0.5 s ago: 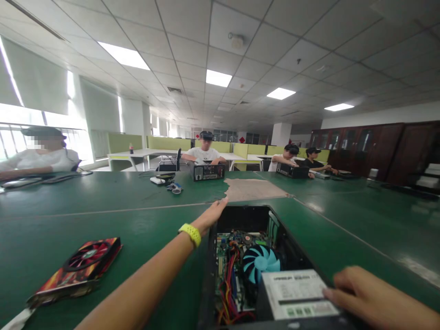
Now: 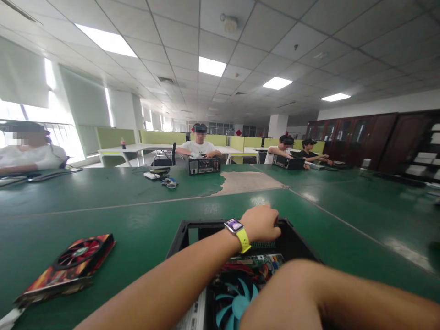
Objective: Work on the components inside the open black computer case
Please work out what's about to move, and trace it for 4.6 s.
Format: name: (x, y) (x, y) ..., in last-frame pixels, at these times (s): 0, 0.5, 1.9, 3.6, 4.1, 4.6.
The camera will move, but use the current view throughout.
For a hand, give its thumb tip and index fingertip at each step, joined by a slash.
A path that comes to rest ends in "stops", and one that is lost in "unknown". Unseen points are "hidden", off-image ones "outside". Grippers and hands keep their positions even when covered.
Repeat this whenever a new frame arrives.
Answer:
left hand: (281, 234)/(275, 227) (243, 286)/(255, 292) (239, 284)/(244, 275) (238, 281)/(242, 270) (240, 281)/(241, 268) (241, 282)/(242, 269)

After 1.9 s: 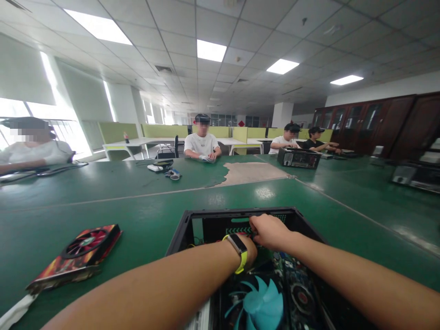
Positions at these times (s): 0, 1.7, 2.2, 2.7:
right hand: (259, 237)/(254, 232) (271, 261)/(262, 250) (272, 262)/(263, 250) (274, 264)/(264, 249)

